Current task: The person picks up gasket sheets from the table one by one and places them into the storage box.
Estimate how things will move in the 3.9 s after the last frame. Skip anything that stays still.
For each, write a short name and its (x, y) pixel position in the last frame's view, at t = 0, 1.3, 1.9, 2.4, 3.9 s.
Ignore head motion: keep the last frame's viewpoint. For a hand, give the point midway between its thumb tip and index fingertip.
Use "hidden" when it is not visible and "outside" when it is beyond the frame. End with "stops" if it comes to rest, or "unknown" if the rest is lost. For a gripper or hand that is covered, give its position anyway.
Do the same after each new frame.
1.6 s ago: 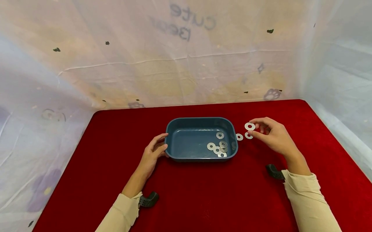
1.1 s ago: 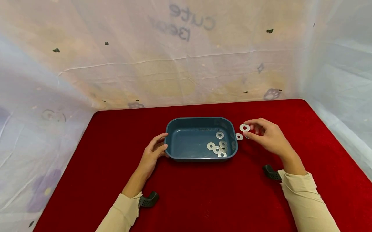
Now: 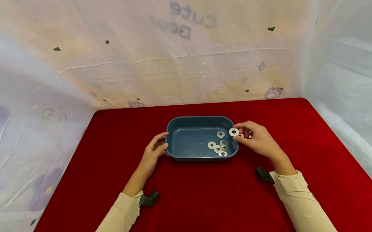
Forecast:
silver metal washer: (234, 132) (221, 136) stops
right hand: (232, 134) (245, 129) (248, 135) (248, 136) (248, 138)

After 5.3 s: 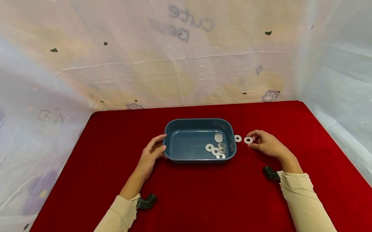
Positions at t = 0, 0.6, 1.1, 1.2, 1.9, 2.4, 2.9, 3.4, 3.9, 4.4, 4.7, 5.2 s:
silver metal washer: (248, 140) (248, 138) (250, 135) (250, 134) (251, 130) (249, 129) (245, 130) (241, 132) (235, 134) (233, 134) (207, 138) (207, 138)
right hand: (246, 142) (246, 141) (248, 137) (248, 135) (249, 131) (248, 131) (243, 132) (239, 134) (233, 135) (230, 135) (231, 135) (236, 134)

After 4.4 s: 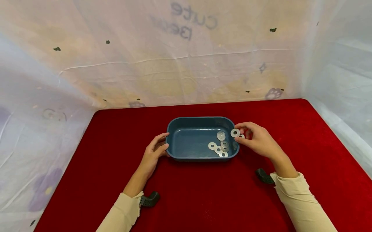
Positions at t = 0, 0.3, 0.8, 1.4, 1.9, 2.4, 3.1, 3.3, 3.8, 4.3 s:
silver metal washer: (235, 133) (209, 137) stops
right hand: (233, 134) (234, 134) (239, 132) (239, 137) (239, 140) (241, 141) stops

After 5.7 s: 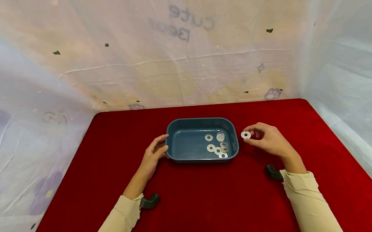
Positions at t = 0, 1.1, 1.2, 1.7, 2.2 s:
silver metal washer: (246, 135) (247, 131) (245, 131) (238, 133) (232, 135)
right hand: (243, 137) (244, 133) (242, 133) (235, 135) (230, 138)

